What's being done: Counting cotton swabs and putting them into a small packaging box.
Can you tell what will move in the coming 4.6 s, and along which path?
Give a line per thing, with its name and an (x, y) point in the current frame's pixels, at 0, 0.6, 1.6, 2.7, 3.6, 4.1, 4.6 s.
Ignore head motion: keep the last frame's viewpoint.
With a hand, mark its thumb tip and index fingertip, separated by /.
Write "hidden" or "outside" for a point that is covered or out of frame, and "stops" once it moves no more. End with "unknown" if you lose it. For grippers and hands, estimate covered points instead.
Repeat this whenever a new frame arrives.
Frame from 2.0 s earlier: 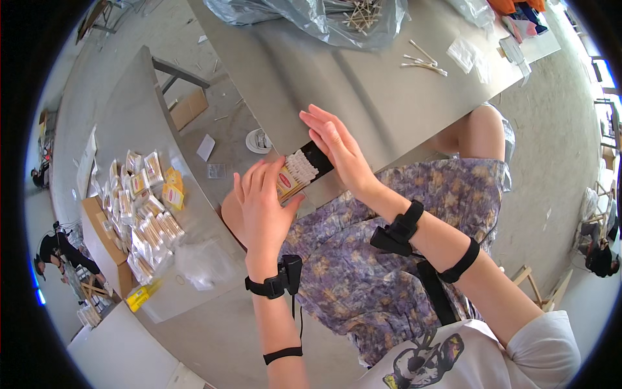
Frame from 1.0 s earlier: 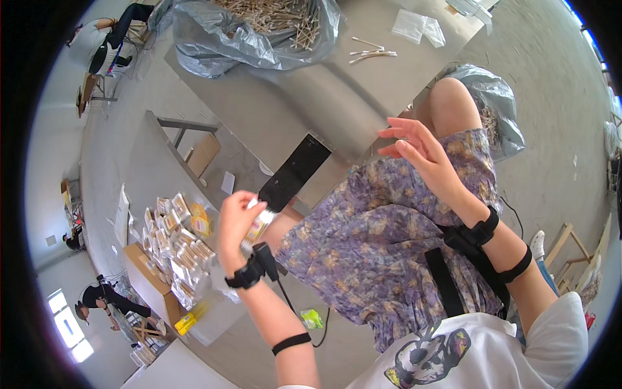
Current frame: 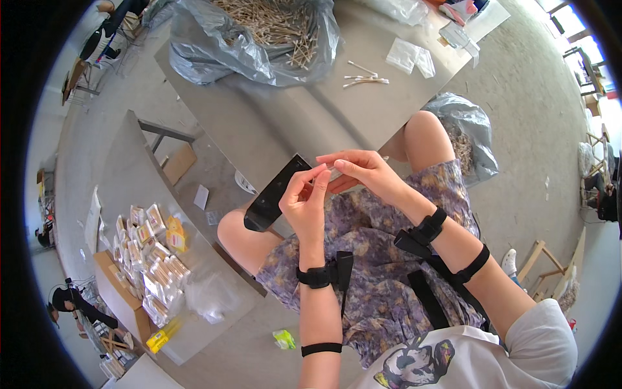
filled cotton swab packet with yellow label: (328, 175) (330, 171) (311, 175) (330, 169) (329, 170) (327, 171) (336, 180)
left hand: (326, 171)/(321, 166) (324, 170)/(320, 165) (299, 168)/(300, 163) (327, 168)/(322, 162) (326, 167)/(321, 162) (319, 172)/(317, 174) (331, 179)/(328, 177)
right hand: (337, 159)/(318, 160) (336, 160)/(320, 158) (320, 162)/(306, 161) (335, 160)/(329, 158) (335, 160)/(329, 158) (335, 160)/(330, 160) (341, 169)/(339, 168)

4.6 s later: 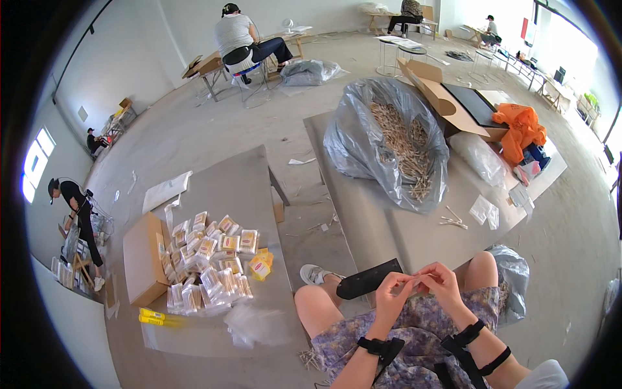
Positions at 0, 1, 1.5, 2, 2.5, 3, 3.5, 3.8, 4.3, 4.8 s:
small empty clear plastic bag: hidden hidden hidden hidden hidden hidden (264, 322) (262, 324) (378, 323) (386, 338)
left hand: (412, 281)/(410, 279) (414, 288)/(411, 285) (407, 281)/(404, 280) (412, 279)/(412, 275) (404, 278)/(403, 276) (206, 326)/(196, 323) (285, 333)/(275, 333) (268, 334)/(267, 334) (374, 348)/(373, 344) (383, 349)/(387, 347)
right hand: (420, 276)/(419, 276) (435, 272)/(434, 271) (424, 276)/(421, 272) (423, 275)/(419, 273) (428, 272)/(423, 268) (456, 286)/(451, 282) (449, 292)/(443, 292) (446, 294)/(440, 294) (399, 348)/(390, 327) (409, 348)/(395, 336)

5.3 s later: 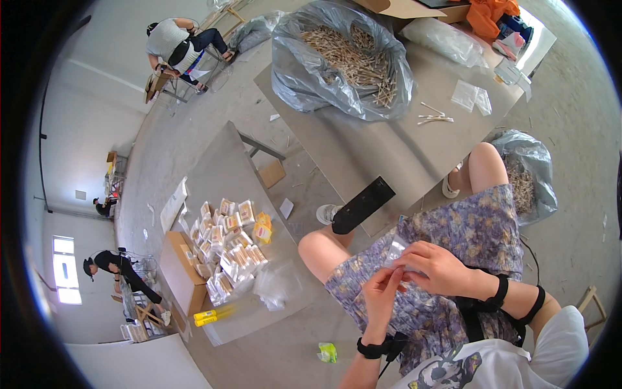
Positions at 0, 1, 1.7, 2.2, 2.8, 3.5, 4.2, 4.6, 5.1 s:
small empty clear plastic bag: (396, 255) (411, 266) (413, 271) (394, 266) (334, 235) (341, 224) (352, 217) (347, 220) (347, 220)
left hand: (397, 270)/(401, 269) (415, 272)/(409, 275) (428, 283)/(412, 247) (409, 274)/(388, 250) (348, 238)/(325, 225) (348, 231)/(332, 204) (379, 220)/(347, 188) (359, 250)/(341, 243) (358, 274)/(352, 275)
right hand: (409, 276)/(400, 265) (421, 264)/(420, 261) (418, 269)/(414, 261) (421, 260)/(418, 250) (485, 204)/(503, 169) (477, 202)/(501, 166) (479, 201)/(503, 167) (477, 203)/(501, 167) (488, 201)/(503, 194)

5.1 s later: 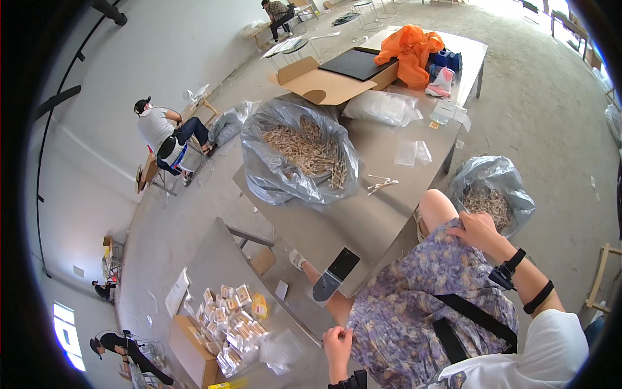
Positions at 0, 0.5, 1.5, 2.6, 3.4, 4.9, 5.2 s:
few loose cotton swabs: (381, 184) (381, 184) (378, 186) (369, 190) (369, 195) hidden hidden
large handful of cotton swabs: hidden hidden hidden (284, 180) (312, 169) (356, 179) (357, 182)
left hand: (350, 329)/(345, 332) (385, 342)/(379, 340) (385, 321)/(377, 322) (289, 197)/(270, 175) (309, 180)/(306, 165) (366, 221)/(358, 208) (370, 230)/(351, 221)
right hand: (449, 237)/(464, 224) (456, 289)/(459, 285) (382, 209)/(376, 195) (367, 206)/(366, 203) (371, 207)/(368, 204) (379, 205)/(374, 201) (383, 209)/(377, 207)

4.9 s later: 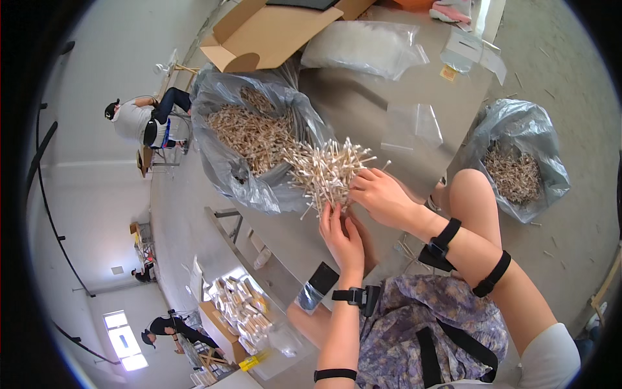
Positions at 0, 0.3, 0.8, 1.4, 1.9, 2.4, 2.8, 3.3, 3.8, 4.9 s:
large handful of cotton swabs: (328, 170) (329, 175) (329, 175) (330, 168) (330, 164) (330, 164) (330, 164) (332, 157) (339, 158) (339, 158)
small sorted bundle of cotton swabs: hidden hidden hidden hidden (336, 221) (344, 229) (340, 223) (343, 214) (345, 233) (343, 215)
left hand: (348, 220)/(337, 204) (354, 232)/(329, 223) (338, 223)/(320, 212) (343, 227)/(343, 219) (344, 230)/(317, 222) (349, 229)/(329, 217) (346, 227)/(333, 222) (339, 231)/(331, 226) (355, 230)/(340, 222) (338, 227)/(335, 226)
right hand: (362, 202)/(356, 197) (369, 206)/(361, 203) (357, 228)/(349, 221) (347, 208)/(334, 197) (364, 219)/(343, 212) (352, 222)/(324, 213) (354, 219)/(335, 211) (367, 178)/(349, 170) (354, 227)/(333, 218) (358, 209)/(348, 205)

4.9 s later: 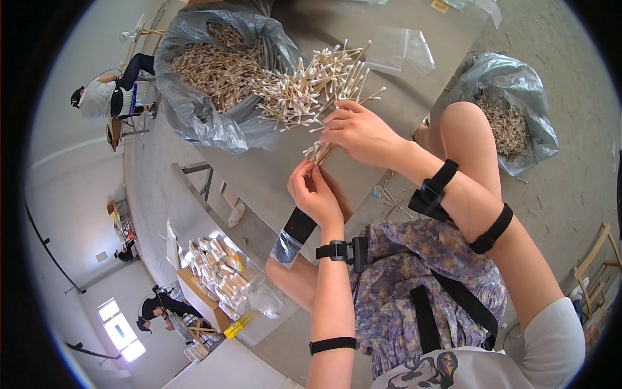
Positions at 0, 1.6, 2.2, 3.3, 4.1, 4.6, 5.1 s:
small sorted bundle of cotton swabs: (320, 152) (322, 169) (320, 158) (314, 159) (313, 165) (320, 163) (317, 160)
left hand: (315, 166)/(312, 165) (323, 183)/(315, 184) (317, 177)/(313, 178) (335, 167)/(299, 154) (311, 183)/(283, 159) (340, 168)/(298, 156) (357, 161)/(302, 153)
right hand: (337, 143)/(326, 139) (333, 169)/(324, 163) (335, 149)/(325, 146) (341, 147)/(336, 145) (364, 159)/(359, 159) (367, 125)/(354, 122) (367, 143)/(364, 144)

